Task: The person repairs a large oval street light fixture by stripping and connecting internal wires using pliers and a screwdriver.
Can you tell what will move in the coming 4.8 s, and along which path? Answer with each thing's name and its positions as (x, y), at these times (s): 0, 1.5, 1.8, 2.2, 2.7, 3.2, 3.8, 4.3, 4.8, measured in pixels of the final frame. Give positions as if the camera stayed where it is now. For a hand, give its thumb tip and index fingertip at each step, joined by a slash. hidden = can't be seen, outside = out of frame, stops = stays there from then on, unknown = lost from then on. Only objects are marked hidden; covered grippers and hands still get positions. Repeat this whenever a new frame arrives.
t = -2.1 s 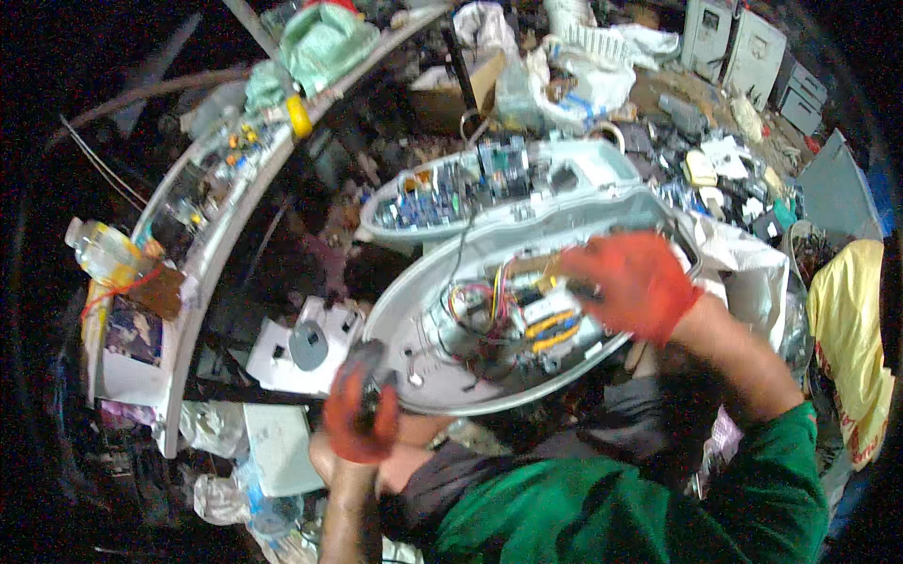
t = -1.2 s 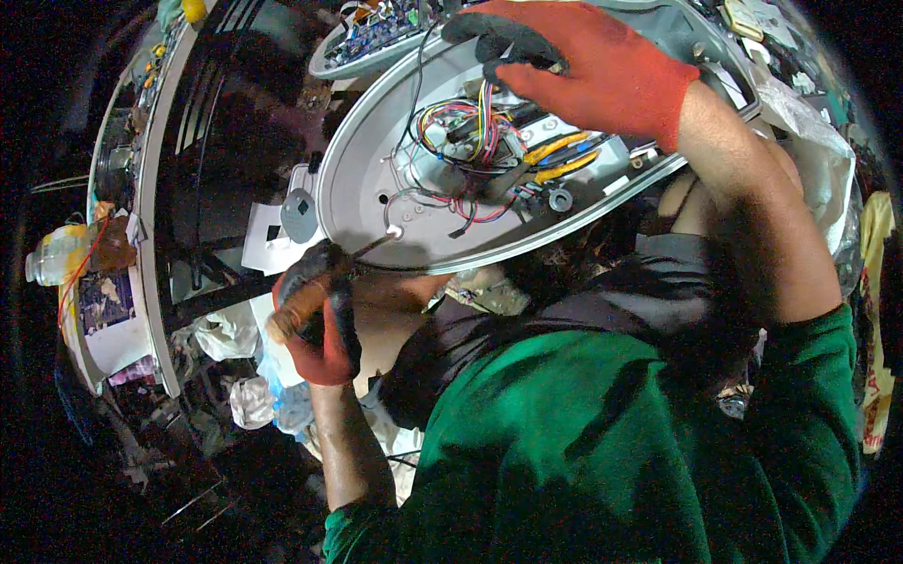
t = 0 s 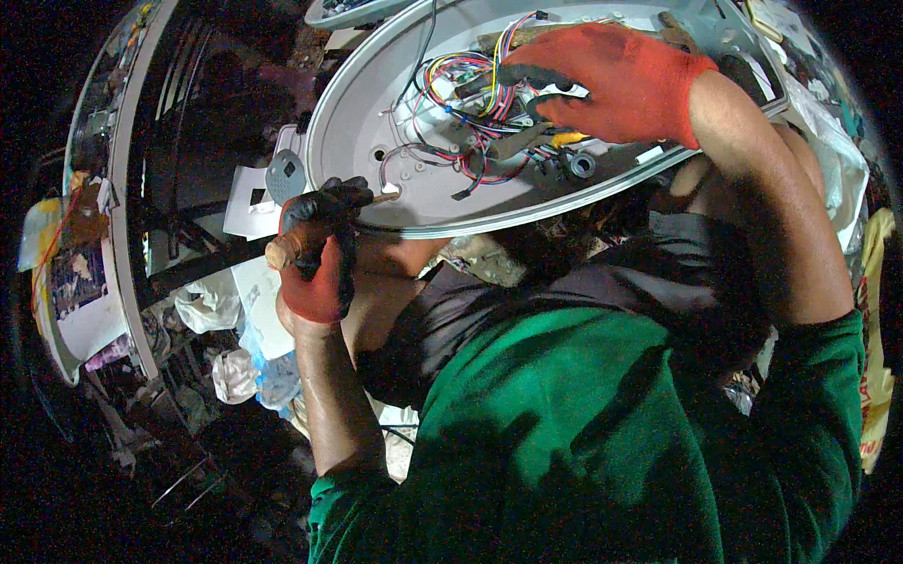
wooden-handled screwdriver: (313, 230) (346, 167) (359, 156) (372, 150) (396, 151) (421, 170) (415, 159) (431, 141) (441, 164)
yellow-handled cutting pliers: (536, 138) (536, 138) (536, 138) (536, 138) (536, 138) (536, 138) (536, 138) (558, 141) (557, 138)
left hand: (337, 231)/(318, 194) (369, 181)/(374, 152) (378, 168)/(371, 139) (393, 167)/(390, 131) (407, 172)/(408, 141) (417, 193)/(423, 156) (419, 177)/(424, 150) (426, 167)/(428, 138) (434, 183)/(438, 152)
right hand: (556, 106)/(519, 58) (552, 120)/(519, 64) (547, 123)/(514, 59) (557, 118)/(530, 61) (622, 86)/(595, 40) (595, 52)/(564, 11) (586, 140)/(532, 92) (603, 139)/(532, 110) (595, 146)/(523, 104)

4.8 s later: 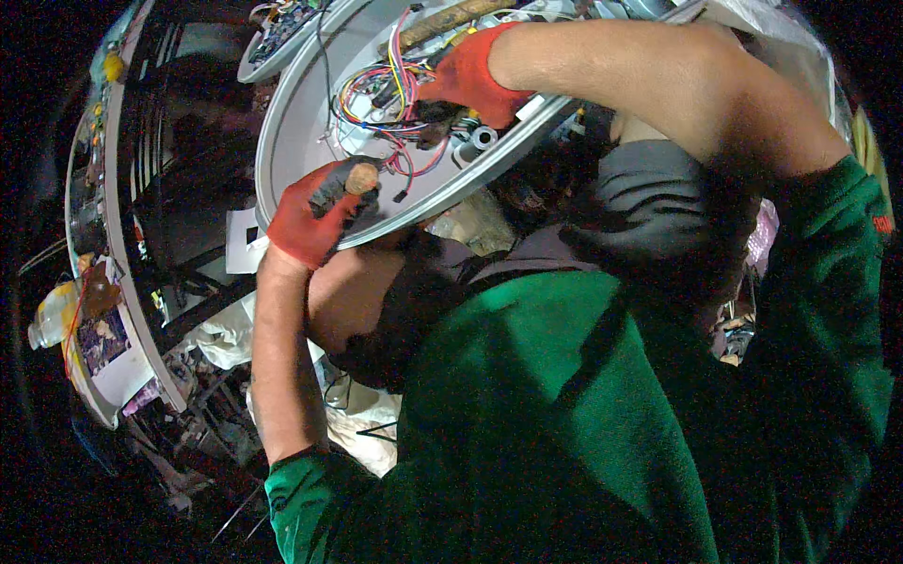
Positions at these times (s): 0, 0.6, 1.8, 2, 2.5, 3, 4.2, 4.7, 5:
wooden-handled screwdriver: (363, 178) (376, 193) (385, 202) (354, 177) (300, 166) (305, 160) (343, 193) (356, 194) (285, 177)
yellow-handled cutting pliers: (443, 123) (398, 40) (335, 156) (333, 124) (304, 97) (294, 90) (328, 141) (288, 154) (278, 74)
bundle of multicolored wires: (382, 104) (370, 87) (364, 117) stops
left hand: (360, 196)/(359, 168) (368, 209)/(374, 176) (368, 221)/(368, 177) (342, 203)/(324, 168) (309, 188)/(285, 161) (318, 180)/(312, 144) (345, 215)/(348, 184) (346, 212)/(346, 166) (303, 189)/(303, 175)
right hand: (504, 114)/(431, 98) (486, 48)/(463, 20) (453, 124)/(370, 107) (437, 118)/(360, 90) (408, 89)/(346, 49) (405, 78)/(349, 44) (428, 118)/(364, 87) (427, 130)/(340, 81) (394, 88)/(333, 24)

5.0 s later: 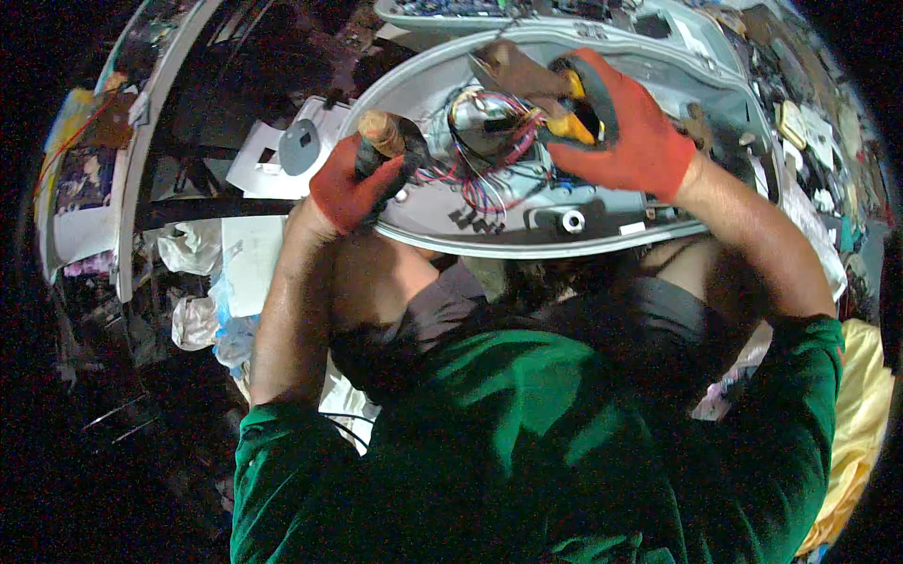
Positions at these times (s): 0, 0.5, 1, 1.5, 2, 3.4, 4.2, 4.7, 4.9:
wooden-handled screwdriver: (388, 138) (390, 137) (398, 154) (432, 199) (383, 138) (440, 181) (370, 127) (392, 128) (399, 130)
yellow-handled cutting pliers: (553, 94) (541, 96) (537, 105) (578, 171) (547, 84) (544, 158) (554, 77) stops
left hand: (400, 163)/(403, 148) (400, 162)/(402, 140) (406, 176)/(414, 155) (421, 216)/(447, 182) (393, 169)/(397, 141) (432, 202)/(458, 178) (396, 162)/(400, 136) (397, 164)/(395, 124) (404, 167)/(403, 125)
right hand: (556, 148)/(554, 58) (555, 146)/(543, 68) (555, 148)/(544, 89) (563, 214)/(544, 127) (557, 135)/(561, 51) (562, 176)/(539, 113) (564, 125)/(568, 37) (572, 134)/(575, 48) (572, 129)/(581, 55)

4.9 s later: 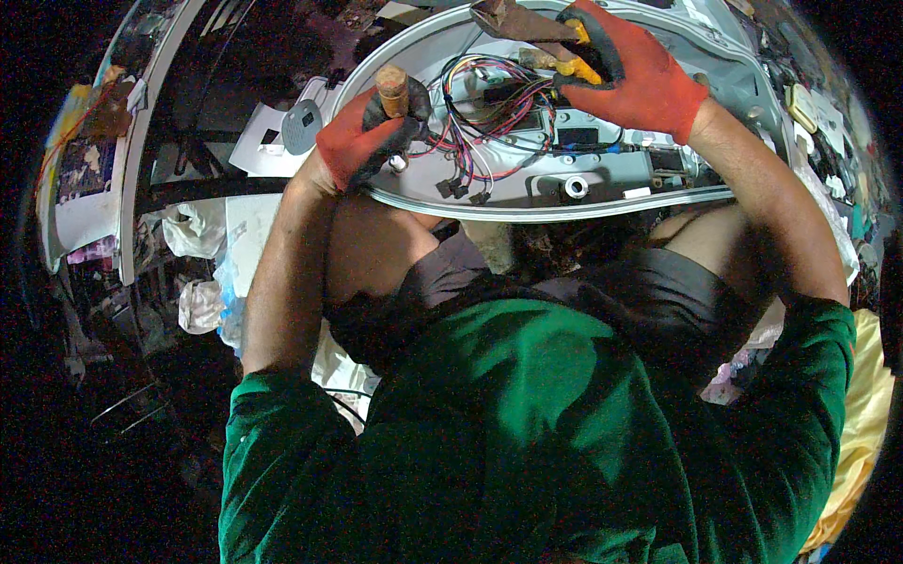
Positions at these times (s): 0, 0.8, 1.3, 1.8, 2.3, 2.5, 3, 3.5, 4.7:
wooden-handled screwdriver: (397, 100) (416, 92) (420, 93) (426, 93) (445, 103) (425, 87) (431, 83) (440, 87) (479, 118)
yellow-handled cutting pliers: (553, 39) (554, 47) (549, 50) (552, 48) (550, 56) (545, 57) (547, 53) (549, 53) (603, 191)
left hand: (403, 136)/(401, 95) (425, 119)/(427, 87) (424, 123)/(432, 88) (429, 122)/(437, 88) (444, 132)/(446, 88) (427, 115)/(430, 67) (428, 109)/(426, 64) (436, 114)/(438, 68) (463, 141)/(494, 99)
right hand: (571, 90)/(576, 17) (577, 89)/(567, 13) (573, 96)/(559, 16) (573, 93)/(561, 16) (575, 97)/(562, 19) (569, 98)/(557, 20) (574, 103)/(574, 23) (573, 105)/(572, 25) (570, 242)/(570, 206)

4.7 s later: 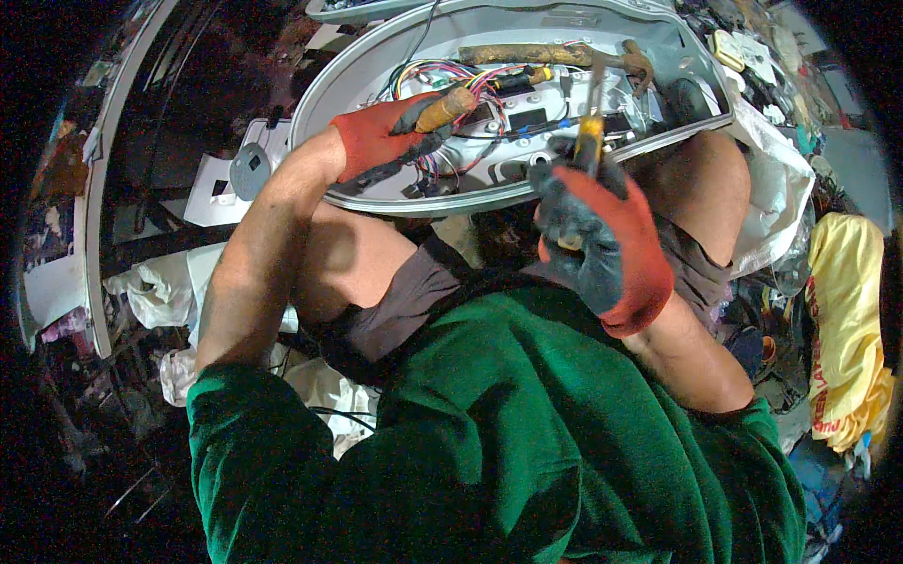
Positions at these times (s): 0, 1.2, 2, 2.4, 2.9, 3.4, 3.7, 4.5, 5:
wooden-handled screwdriver: (435, 117) (404, 97) (418, 103) (361, 48) (298, 51) (332, 49) (403, 54) (403, 109) (403, 109)
yellow-handled cutting pliers: (588, 138) (606, 139) (583, 149) (576, 73) (583, 70) stops
bundle of multicolored wires: (454, 102) (454, 102) (454, 102) (454, 102) (428, 92) (422, 108) (454, 72) (507, 76) (510, 79)
left hand: (423, 142)/(445, 97) (405, 125)/(413, 110) (412, 126)/(419, 117) (375, 58)/(372, 46) (308, 51)/(297, 39) (347, 51)/(331, 39) (392, 59)/(374, 54) (347, 191)/(353, 162) (350, 189)/(346, 169)
right hand: (559, 203)/(549, 172) (591, 194)/(588, 155) (564, 205)/(577, 155) (608, 101)/(579, 43) (399, 180)/(368, 160) (409, 116)/(398, 97) (515, 83)/(496, 47) (513, 105)/(494, 74) (513, 109)/(492, 78)

